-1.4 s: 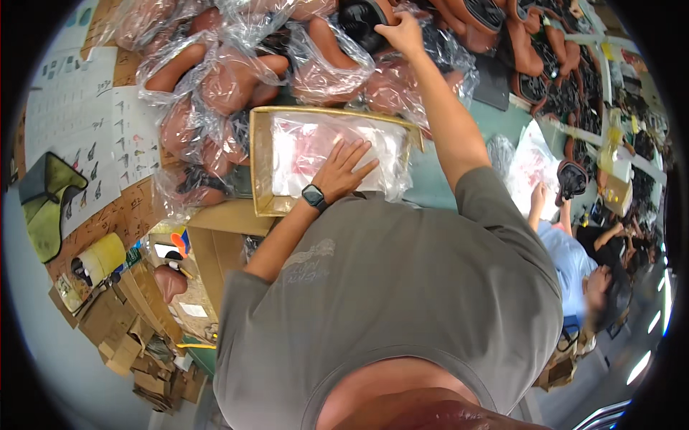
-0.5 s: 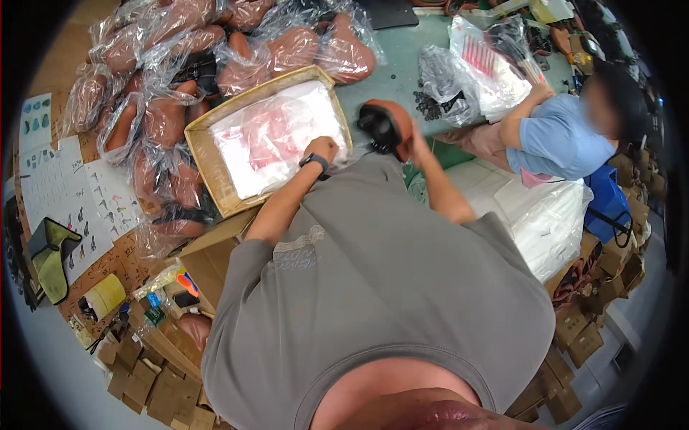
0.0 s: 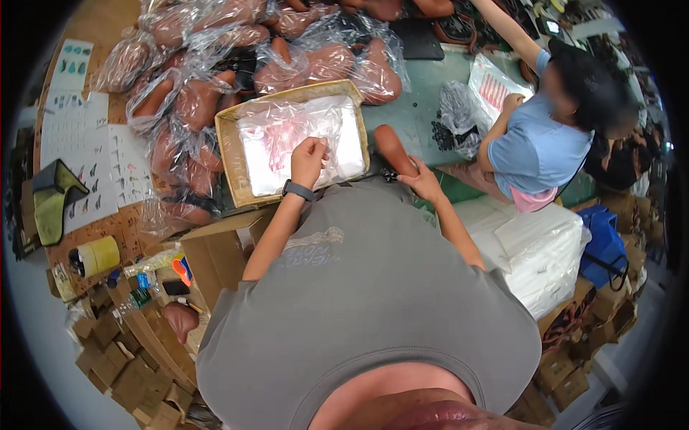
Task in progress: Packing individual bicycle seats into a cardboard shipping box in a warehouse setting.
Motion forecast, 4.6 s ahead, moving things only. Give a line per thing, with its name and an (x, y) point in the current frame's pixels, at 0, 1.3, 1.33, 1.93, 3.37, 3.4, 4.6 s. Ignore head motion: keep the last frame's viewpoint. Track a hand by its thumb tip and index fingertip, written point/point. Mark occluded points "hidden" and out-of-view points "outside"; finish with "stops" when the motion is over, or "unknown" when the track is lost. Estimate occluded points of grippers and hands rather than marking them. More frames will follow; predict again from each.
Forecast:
brown bicycle seat: (394, 153) (192, 123) (180, 136) (190, 197) stops
brown bicycle seat: hidden (231, 55) (231, 57) (246, 49) (386, 126) (373, 123) (295, 97)
clear plastic bag: (301, 131) (175, 140) (170, 147) (184, 202) stops
clear plastic bag: hidden hidden hidden hidden (293, 142) (294, 144) (263, 105)
left hand: (323, 141)/(325, 142) (120, 170)/(121, 165) (110, 184)/(111, 179) (247, 136)/(238, 127) (331, 145)/(332, 146) (335, 151)/(336, 150) (243, 132)/(244, 121)
right hand: (399, 179)/(414, 152) (251, 69)/(253, 64) (245, 67)/(247, 58) (275, 17)/(260, 28) (397, 167)/(390, 161) (388, 164)/(379, 158) (321, 126)/(302, 87)

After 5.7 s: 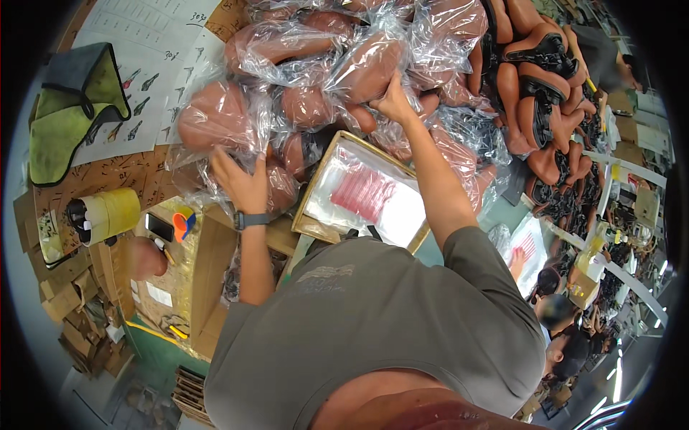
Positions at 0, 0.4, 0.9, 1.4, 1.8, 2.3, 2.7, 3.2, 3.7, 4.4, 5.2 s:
brown bicycle seat: (217, 118) (204, 127) (214, 118) (205, 162) stops
brown bicycle seat: (369, 70) (459, 89) (470, 127) stops
brown bicycle seat: (314, 107) (314, 107) (319, 103) (369, 102) (492, 245) (456, 258) (449, 237) (472, 282) (412, 217) (412, 212) (383, 111)
clear plastic bag: (221, 120) (207, 127) (214, 118) (208, 162) stops
clear plastic bag: (366, 67) (459, 89) (472, 128) stops
clear plastic bag: hidden hidden hidden hidden hidden hidden hidden (366, 189) (364, 214) (409, 212) (390, 114)
left hand: (256, 152)/(224, 146) (339, 111)/(352, 103) (205, 111)/(183, 110) (271, 212)/(240, 205) (294, 175)/(281, 161) (413, 227)/(410, 220) (400, 225)/(393, 222) (392, 218)/(391, 214) (394, 236)/(395, 234) (400, 290)/(398, 286) (396, 210)/(400, 201)
right hand: (367, 95)/(393, 62) (437, 132)/(478, 112) (336, 119)/(351, 114) (367, 104)/(380, 87) (474, 257)/(490, 241) (454, 269)/(474, 265) (426, 254)/(448, 252) (449, 301)/(456, 291) (409, 261)/(411, 243) (411, 260)/(439, 230) (506, 115)/(517, 121)

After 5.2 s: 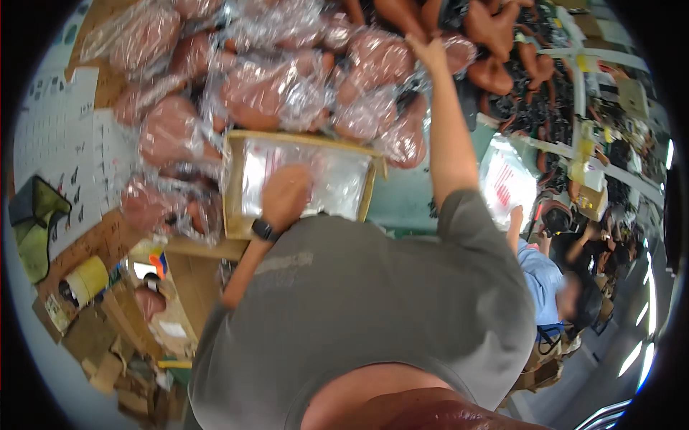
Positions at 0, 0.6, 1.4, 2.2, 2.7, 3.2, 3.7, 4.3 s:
brown bicycle seat: (404, 16) (421, 183) (317, 158) (358, 141) (166, 109) stops
brown bicycle seat: hidden hidden hidden hidden (410, 25) (455, 104) (389, 204) (393, 206)
clear plastic bag: hidden hidden (294, 218) (330, 154) (163, 125) stops
left hand: (299, 187)/(295, 178) (348, 194)/(342, 185) (301, 240)/(301, 235) (252, 232)/(255, 225) (163, 198)/(152, 197) (321, 194)/(324, 183) (351, 187)/(344, 183) (330, 184)/(329, 182)
right hand: (406, 37)/(430, 39) (404, 230)/(407, 208) (313, 244)/(306, 228) (357, 207)/(349, 177) (406, 9)/(447, 4) (472, 123)/(481, 115) (381, 207)/(414, 191) (388, 240)/(392, 234)

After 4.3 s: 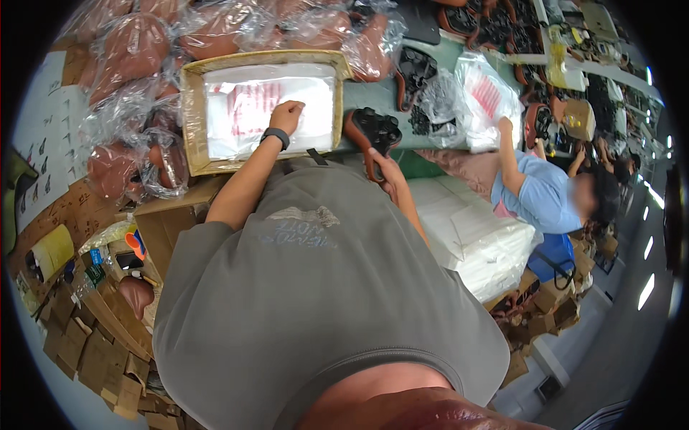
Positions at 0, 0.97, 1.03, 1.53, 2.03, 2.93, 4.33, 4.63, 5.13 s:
brown bicycle seat: (372, 134) (299, 72) (314, 64) (294, 83) (144, 4) outside hidden hidden hidden
brown bicycle seat: hidden hidden hidden hidden hidden hidden (421, 158) (387, 154) (313, 120)
clear plastic bag: (269, 110) (244, 113) (247, 111) (291, 72) (147, 15) outside hidden hidden hidden
clear plastic bag: hidden hidden hidden hidden hidden hidden hidden (270, 111) (325, 180)
left hand: (299, 106)/(298, 107) (233, 96)/(246, 94) (223, 89)/(233, 88) (320, 104)/(323, 103) (141, 40)/(164, 19) (282, 122)/(284, 111) (309, 122)/(302, 108) (309, 113)/(306, 113) (326, 155)/(330, 151)
right hand: (370, 154)/(374, 152) (312, 119)/(295, 109) (318, 114)/(304, 105) (324, 116)/(341, 70) (299, 120)/(286, 116) (393, 56)/(408, 56) (450, 129)/(432, 120) (403, 201)/(399, 178) (346, 153)/(329, 139)

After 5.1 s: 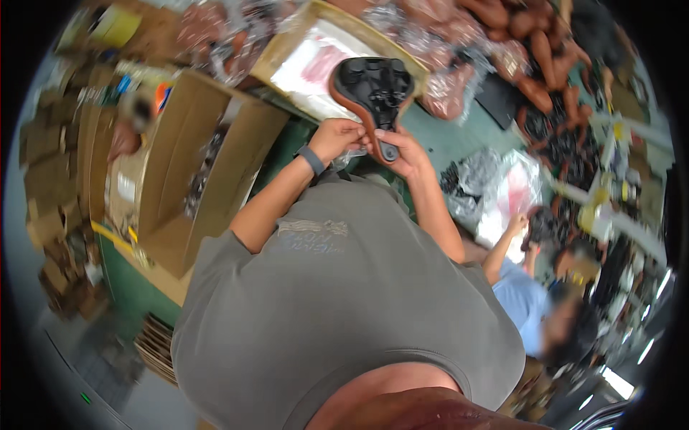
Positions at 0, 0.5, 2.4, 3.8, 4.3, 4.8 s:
brown bicycle seat: (205, 30) (205, 30) (205, 30) (205, 30) (198, 27) (156, 136)
brown bicycle seat: (372, 95) (230, 153) (114, 164) (197, 218) (176, 210) (176, 210)
clear plastic bag: (205, 30) (205, 30) (205, 30) (205, 30) (196, 28) (163, 138)
clear plastic bag: (344, 150) (194, 161) (128, 153) (197, 218) (176, 210) (176, 210)
left hand: (361, 131)/(366, 132) (169, 164)/(177, 163) (160, 162)/(164, 153) (217, 218)/(210, 230) (170, 117)/(178, 112) (170, 155)/(177, 142)
right hand: (379, 136)/(372, 120) (273, 164)/(252, 116) (193, 57)/(190, 39) (172, 197)/(170, 199) (184, 47)/(180, 38) (238, 51)/(227, 50)

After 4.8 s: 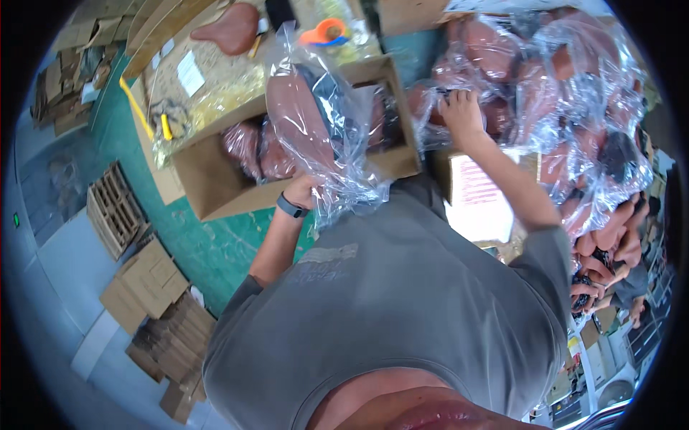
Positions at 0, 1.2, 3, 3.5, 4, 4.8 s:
brown bicycle seat: (310, 118) (304, 131) hidden (295, 125) (295, 125) hidden
brown bicycle seat: (452, 107) (330, 134) hidden (328, 132) (328, 132) hidden
brown bicycle seat: hidden hidden (320, 124) (368, 99) (368, 107) hidden
brown bicycle seat: hidden hidden (580, 48) (526, 206) (548, 143) hidden
clear plastic bag: (321, 134) (304, 131) hidden (297, 127) (297, 127) hidden
left hand: (323, 172)/(334, 154) (317, 156)/(299, 149) (325, 160)/(324, 154) (386, 121)/(373, 119) (379, 139)/(368, 121) (347, 298)/(359, 301)
right hand: (456, 111)/(447, 93) (320, 114)/(310, 105) (555, 44)/(595, 63) (516, 241)/(522, 219) (519, 157)/(538, 158) (318, 344)/(321, 348)

